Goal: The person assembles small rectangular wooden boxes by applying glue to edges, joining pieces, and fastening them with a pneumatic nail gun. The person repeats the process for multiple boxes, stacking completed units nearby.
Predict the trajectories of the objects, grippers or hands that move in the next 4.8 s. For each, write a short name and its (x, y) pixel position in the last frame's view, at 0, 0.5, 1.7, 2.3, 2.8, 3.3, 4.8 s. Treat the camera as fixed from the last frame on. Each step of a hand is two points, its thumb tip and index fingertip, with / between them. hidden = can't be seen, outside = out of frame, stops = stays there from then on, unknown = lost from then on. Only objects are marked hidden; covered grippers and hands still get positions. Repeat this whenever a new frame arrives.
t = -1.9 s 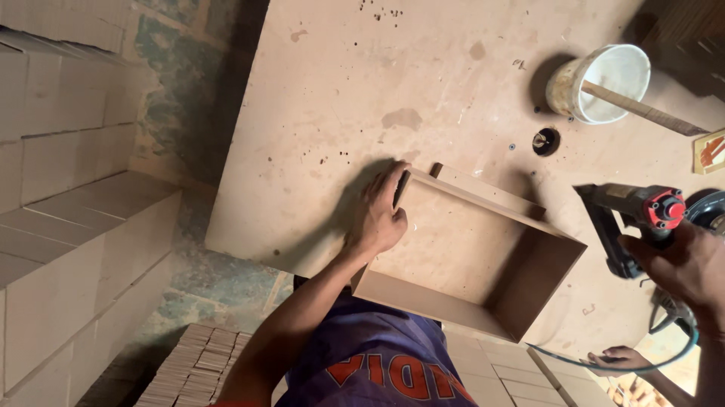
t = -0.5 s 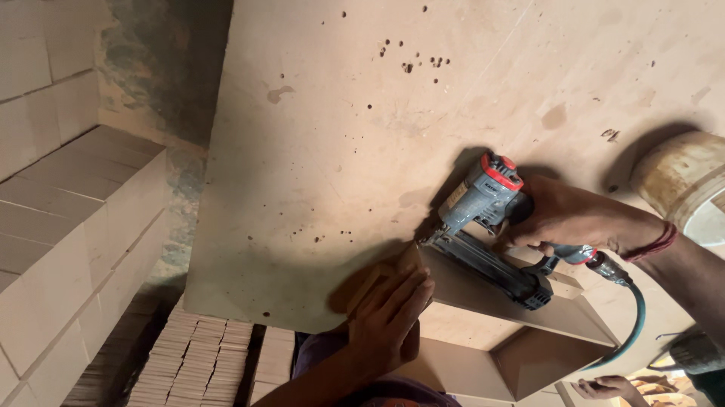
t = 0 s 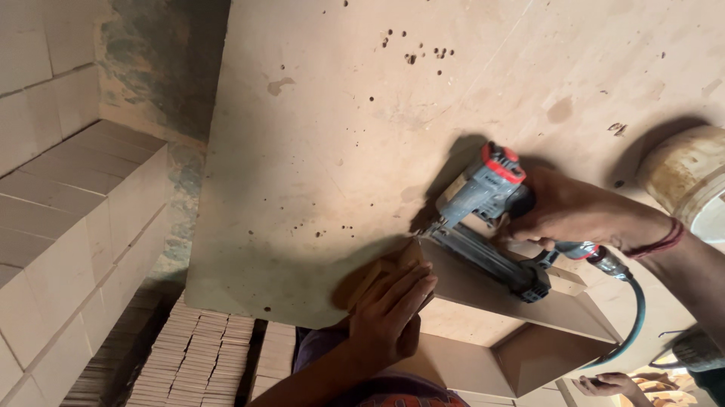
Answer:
grey and red pneumatic nail gun: (496, 217) (497, 221) (496, 223) (505, 231) (516, 240) (522, 249) (504, 358)
rectangular wooden box frame: (498, 330) (498, 331) (496, 334) (493, 330) (489, 326) (490, 327) (464, 398)
left hand: (410, 303)/(429, 276) (410, 305)/(428, 276) (409, 305)/(428, 277) (412, 308)/(430, 286) (405, 305)/(407, 275) (403, 304)/(389, 264) (373, 319)/(365, 254)
right hand: (500, 237)/(492, 200) (505, 241)/(502, 217) (498, 246)/(483, 207) (510, 250)/(495, 218) (530, 264)/(520, 234) (532, 278)/(525, 250) (468, 393)/(520, 324)

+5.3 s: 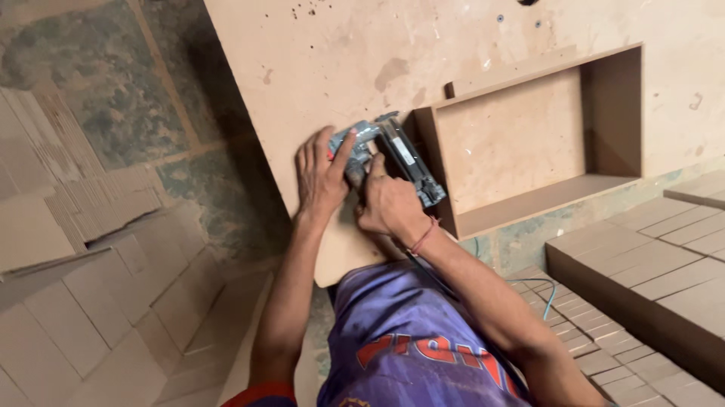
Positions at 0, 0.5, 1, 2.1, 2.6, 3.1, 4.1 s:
grey and red pneumatic nail gun: (383, 158) (379, 158) (381, 156) (383, 158) (395, 233) (491, 291) (548, 268)
rectangular wooden box frame: (535, 140) (535, 140) (535, 140) (535, 140) (535, 140) (535, 140) (615, 161)
left hand: (339, 168)/(348, 133) (338, 157)/(358, 124) (340, 153)/(360, 125) (347, 150)/(361, 128) (366, 191)/(352, 152) (401, 205)/(423, 157) (509, 190)/(564, 174)
right hand: (361, 209)/(385, 153) (357, 203)/(388, 155) (358, 206)/(391, 155) (357, 211)/(388, 159) (396, 287)/(423, 213) (471, 328)/(513, 282) (539, 270)/(540, 267)

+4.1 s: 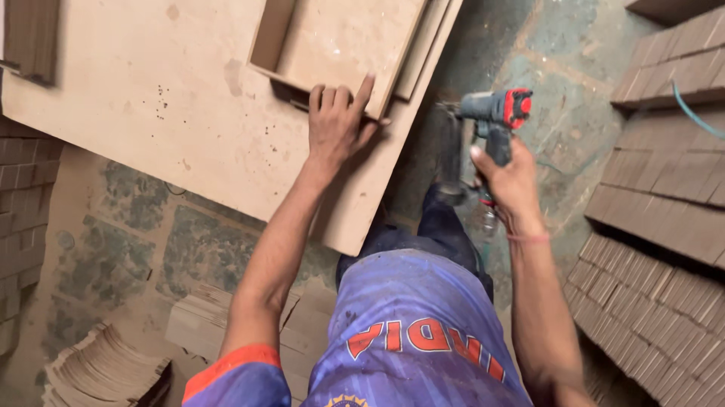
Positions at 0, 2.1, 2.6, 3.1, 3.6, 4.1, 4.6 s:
grey and red pneumatic nail gun: (485, 136) (487, 40) (489, 47) (492, 51) (500, 57) (426, 126) (428, 120)
rectangular wooden box frame: (338, 40) hidden outside outside outside (374, 40) (374, 40)
right hand: (471, 150)/(482, 140) (480, 59)/(475, 44) (482, 65)/(478, 52) (486, 71)/(482, 56) (498, 77)/(491, 66) (412, 159)/(428, 107) (412, 159)/(424, 116)

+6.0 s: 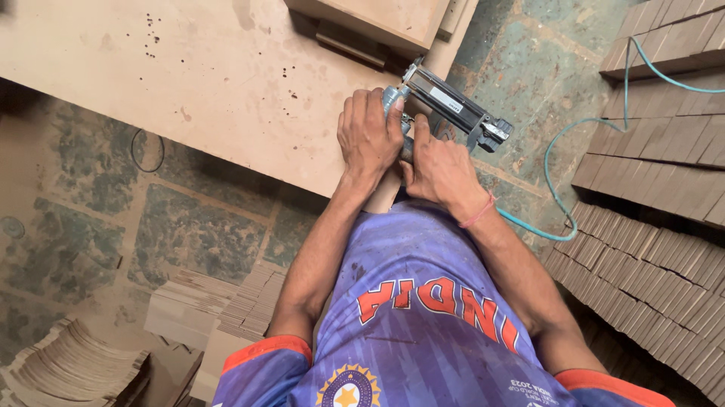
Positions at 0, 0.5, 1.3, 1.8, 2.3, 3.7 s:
grey and red pneumatic nail gun: (431, 115) (427, 117) (454, 168) outside outside hidden
rectangular wooden box frame: (372, 16) (372, 16) (375, 3) (334, 96) (318, 116) outside
left hand: (399, 102)/(382, 89) (396, 102)/(379, 88) (399, 134)/(393, 109) (365, 225)/(356, 230) (346, 212)/(331, 220) outside
right hand: (404, 164)/(424, 116) (402, 167)/(423, 116) (462, 184)/(478, 135) outside outside unknown

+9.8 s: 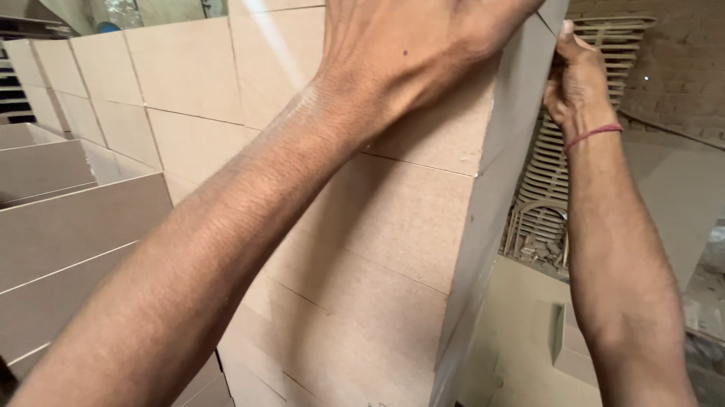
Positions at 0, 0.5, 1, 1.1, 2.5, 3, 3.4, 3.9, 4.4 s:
right hand: (571, 20)/(543, 27) (540, 39)/(528, 44) (539, 121)/(536, 107) (569, 177)/(572, 165) unknown

